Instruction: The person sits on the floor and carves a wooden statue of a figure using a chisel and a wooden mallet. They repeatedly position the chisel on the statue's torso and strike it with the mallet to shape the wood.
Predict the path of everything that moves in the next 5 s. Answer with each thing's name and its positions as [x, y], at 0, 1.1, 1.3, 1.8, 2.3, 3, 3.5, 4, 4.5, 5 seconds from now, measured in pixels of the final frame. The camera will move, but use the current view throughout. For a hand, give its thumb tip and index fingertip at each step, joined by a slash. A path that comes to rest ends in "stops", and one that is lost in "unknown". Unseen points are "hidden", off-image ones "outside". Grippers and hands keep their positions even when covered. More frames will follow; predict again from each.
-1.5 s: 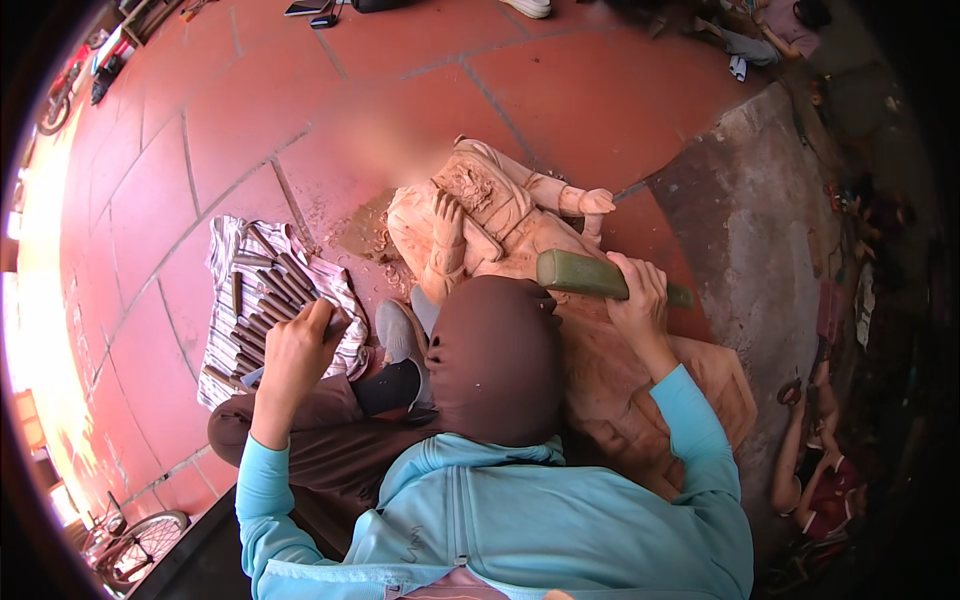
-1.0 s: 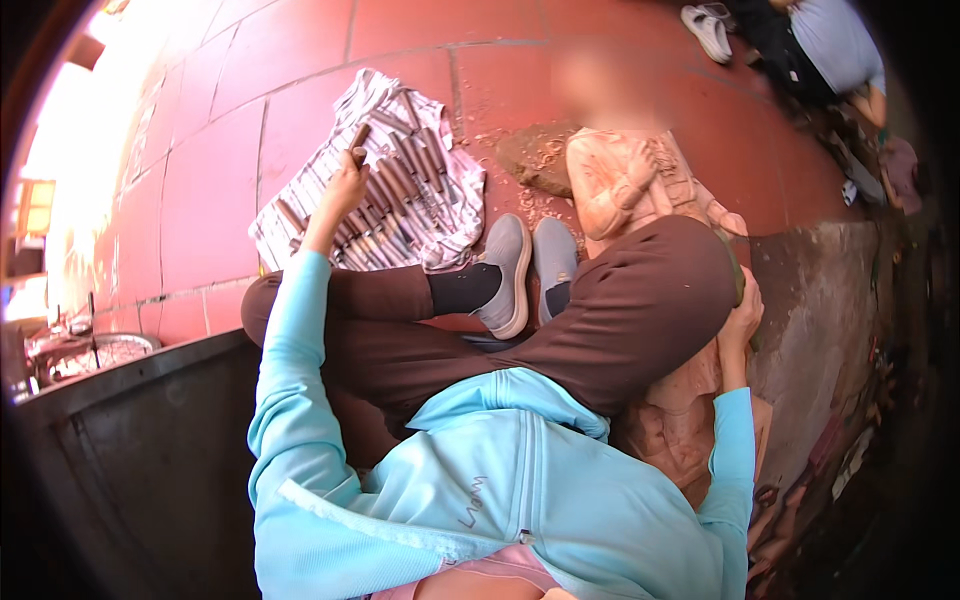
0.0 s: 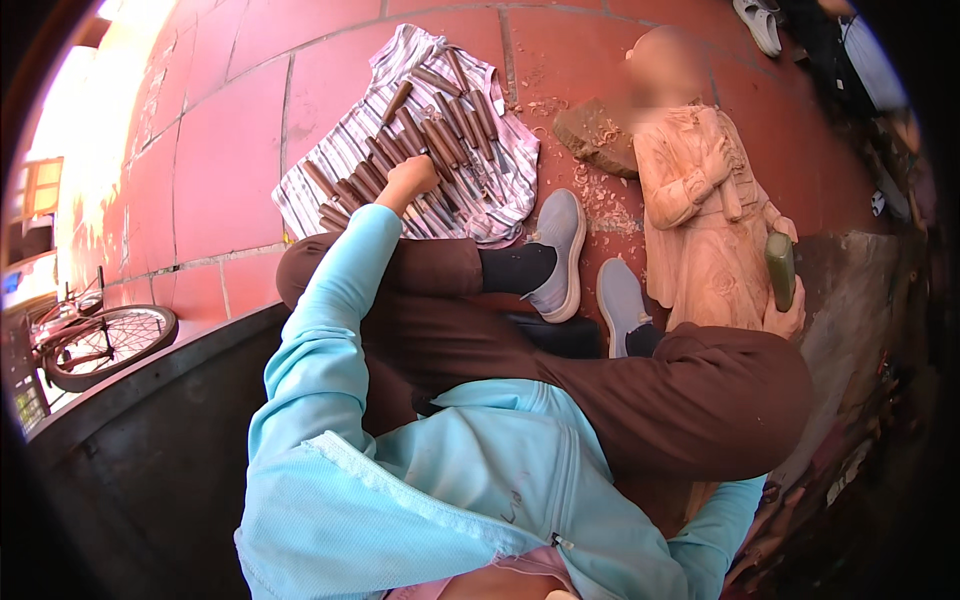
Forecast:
green mallet: [782, 273] [781, 288] [775, 285] [763, 286] [763, 284] [766, 281] [763, 281] [771, 265] stops
left hand: [428, 173]/[420, 167] [396, 223]/[390, 234] [380, 222]/[377, 233] [368, 237]/[355, 237] [362, 240]/[358, 243] [364, 225]/[362, 230] [367, 236]/[362, 242] [370, 240]/[362, 243] [372, 234]/[366, 242] [364, 239]/[355, 247]
right hand: [775, 285]/[794, 271] [775, 292]/[791, 280] [772, 291]/[788, 279] [764, 291]/[782, 274] [756, 286]/[777, 272] [755, 276]/[776, 265] [754, 282]/[774, 270] [769, 278]/[787, 268] stops

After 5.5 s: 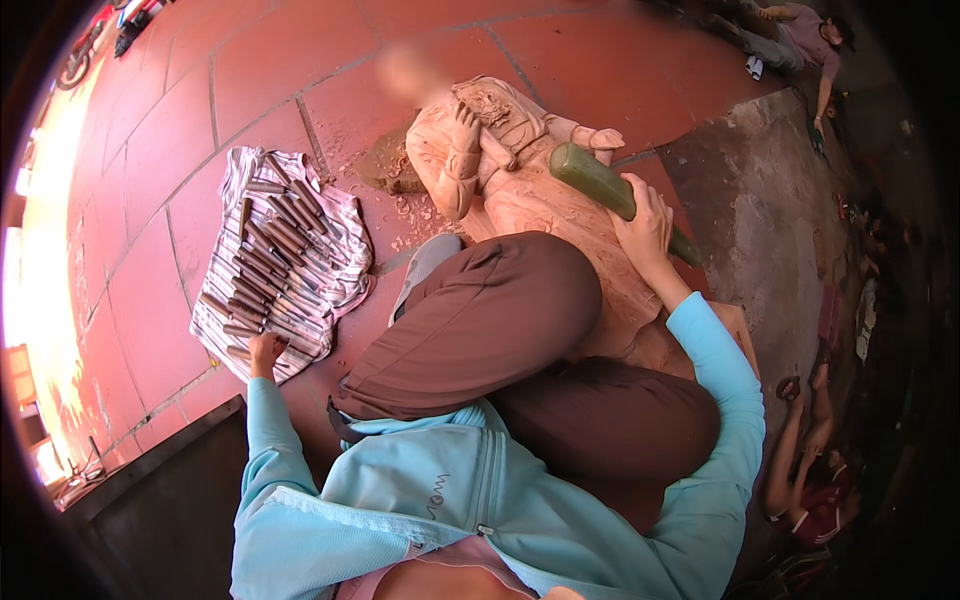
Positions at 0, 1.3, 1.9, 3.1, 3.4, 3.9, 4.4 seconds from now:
green mallet: [618, 196] [681, 236] [671, 238] [653, 243] [672, 246] [665, 243] [652, 242]
flat chisel with wooden handle: [257, 360] [565, 160] [555, 159] [547, 150] [552, 159] [551, 156] [548, 152]
left hand: [283, 332]/[284, 335] [613, 244]/[584, 225] [600, 241]/[580, 232] [595, 227]/[571, 228] stops
right hand: [615, 207]/[628, 178] [652, 200]/[675, 188] [658, 207]/[677, 198] [657, 206]/[662, 202] [662, 210]/[676, 210] [667, 208]/[673, 205] [661, 205]/[668, 203]

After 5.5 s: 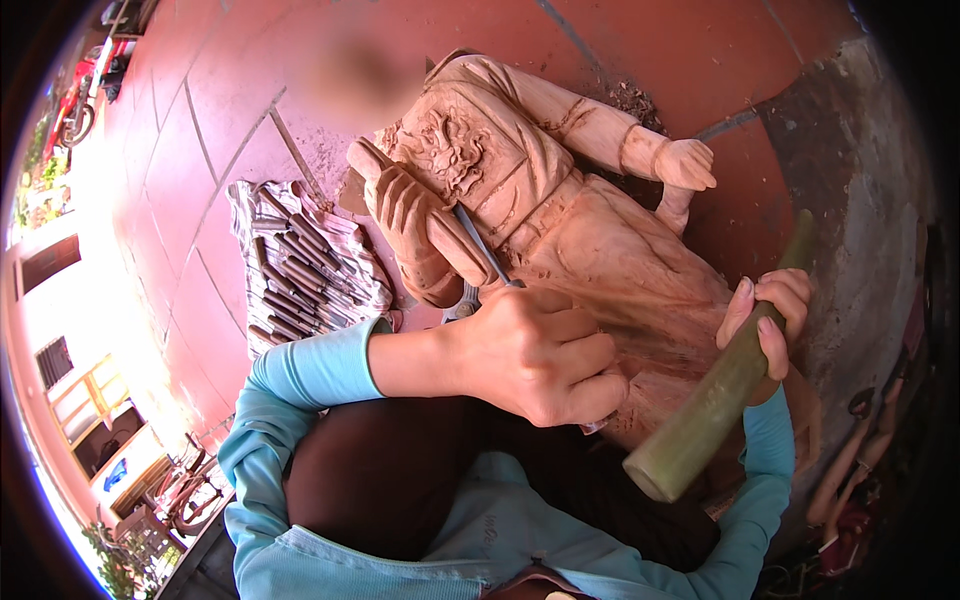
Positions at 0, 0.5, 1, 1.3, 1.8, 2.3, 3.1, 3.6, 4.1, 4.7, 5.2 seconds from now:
green mallet: [729, 379] [731, 382] [724, 384] [733, 390] [748, 387] [744, 392] [747, 390] [736, 382] [713, 353] [720, 367] [720, 388]
flat chisel with wooden handle: [521, 297] [518, 293] [541, 310] [536, 304] [541, 296] [538, 296] [530, 292] [525, 287] [528, 282] [530, 292] [521, 288]
left hand: [618, 359]/[582, 369] [613, 351]/[584, 361] [634, 380]/[590, 390] [637, 369]/[588, 385] [638, 358]/[602, 369] [640, 357]/[599, 371] [619, 351]/[617, 356] [610, 344]/[620, 345] [628, 333]/[603, 347] [627, 348]/[595, 364] [611, 334]/[588, 350]
right hand: [747, 279]/[762, 322] [745, 272]/[754, 308] [750, 282]/[760, 324] [750, 291]/[763, 343] [751, 276]/[770, 322] [752, 281]/[772, 331] [755, 277]/[773, 326] [750, 269]/[765, 308] [744, 261]/[754, 294] [745, 268]/[758, 304] [740, 275]/[754, 309]

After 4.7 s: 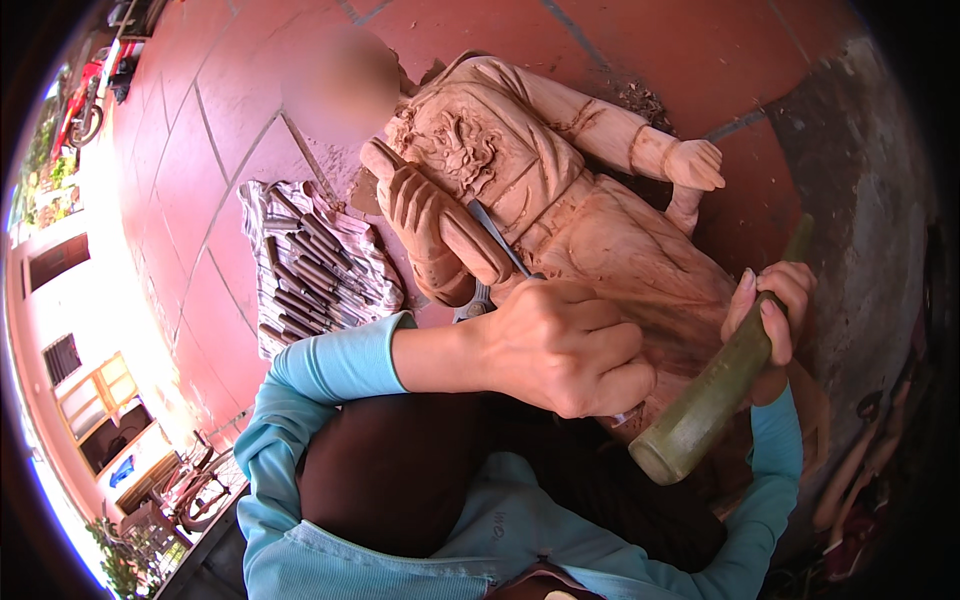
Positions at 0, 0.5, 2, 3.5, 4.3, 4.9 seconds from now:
green mallet: [729, 367] [729, 388] [728, 388] [732, 380] [735, 377] [808, 284]
flat chisel with wooden handle: [542, 291] [532, 286] [522, 296] [526, 303] [536, 306] [569, 198]
left hand: [637, 348]/[605, 362] [621, 333]/[598, 349] [614, 348]/[580, 366] [609, 368]/[565, 381] [609, 393]/[607, 385] [699, 247]/[711, 183]
right hand: [755, 269]/[767, 304] [750, 276]/[763, 309] [746, 275]/[763, 311] [742, 276]/[763, 300] [741, 274]/[763, 297] [751, 231]/[775, 197]

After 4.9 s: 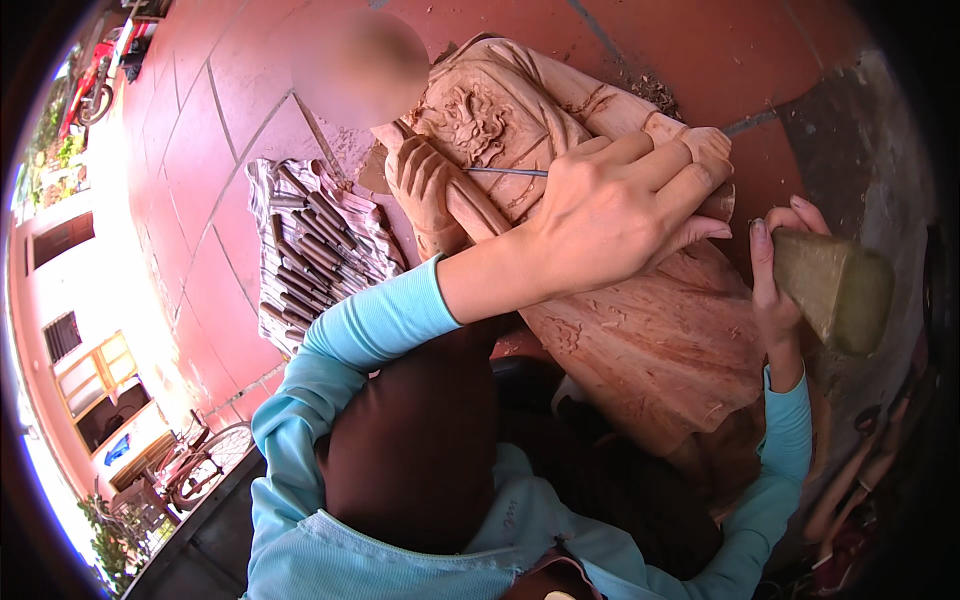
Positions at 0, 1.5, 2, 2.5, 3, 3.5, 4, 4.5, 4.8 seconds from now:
green mallet: [814, 279] [833, 197] [795, 195] [809, 271] [709, 378] [728, 395] [711, 389] [721, 383] [716, 396]
flat chisel with wooden handle: [578, 175] [570, 165] [599, 218] [605, 265] [540, 273] [548, 249] [549, 259] [534, 279] [551, 276]
left hand: [707, 231]/[720, 167] [704, 193]/[706, 131] [732, 273]/[740, 198] [705, 365]/[716, 324] [617, 368]/[581, 358] [623, 317]/[601, 317] [634, 321]/[610, 329] [618, 354]/[575, 360] [625, 363]/[591, 360]
right hand: [759, 223]/[784, 190] [773, 184]/[778, 173] [775, 216]/[795, 174] [768, 246]/[774, 249] [723, 286]/[729, 308] [733, 291]/[752, 316] [723, 286]/[739, 309] [725, 280]/[747, 301] [730, 288]/[747, 320]

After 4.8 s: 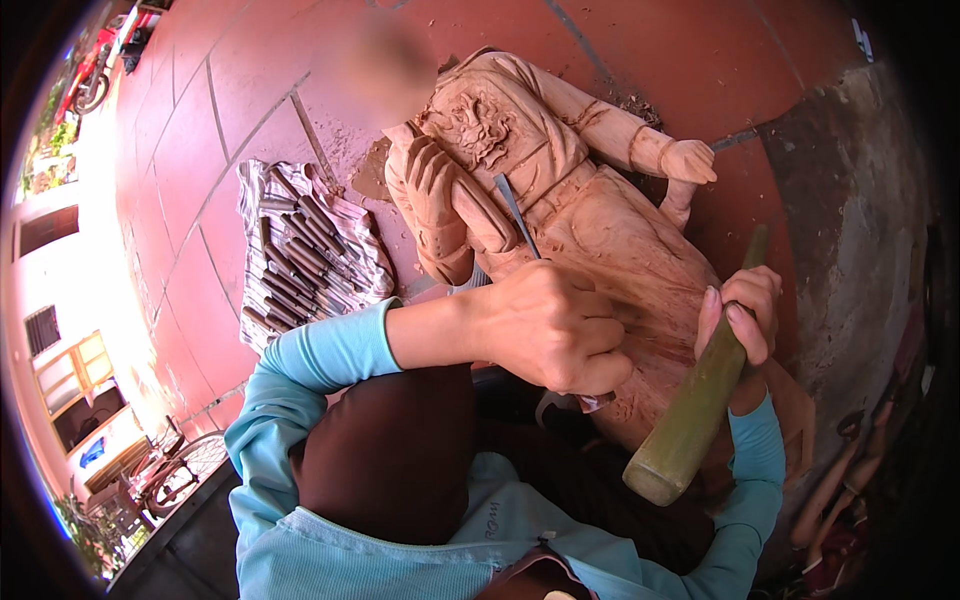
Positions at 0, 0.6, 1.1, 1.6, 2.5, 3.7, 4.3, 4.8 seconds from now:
green mallet: [705, 384] [699, 361] [697, 356] [697, 358] [700, 371] [722, 397] [707, 362] [730, 381]
flat chisel with wooden handle: [545, 271] [538, 266] [533, 264] [530, 261] [521, 269] [536, 267] [548, 258] [547, 248]
left hand: [616, 355]/[584, 352] [612, 347]/[600, 348] [607, 346]/[603, 346] [605, 346]/[596, 344] [595, 352]/[557, 352] [604, 338]/[586, 344] [624, 314]/[592, 330] [628, 302]/[585, 319]
right hand: [713, 285]/[731, 309] [744, 280]/[739, 316] [737, 273]/[744, 302] [737, 271]/[743, 300] [730, 272]/[738, 300] [733, 285]/[742, 325] [743, 266]/[758, 291] [742, 260]/[759, 276]

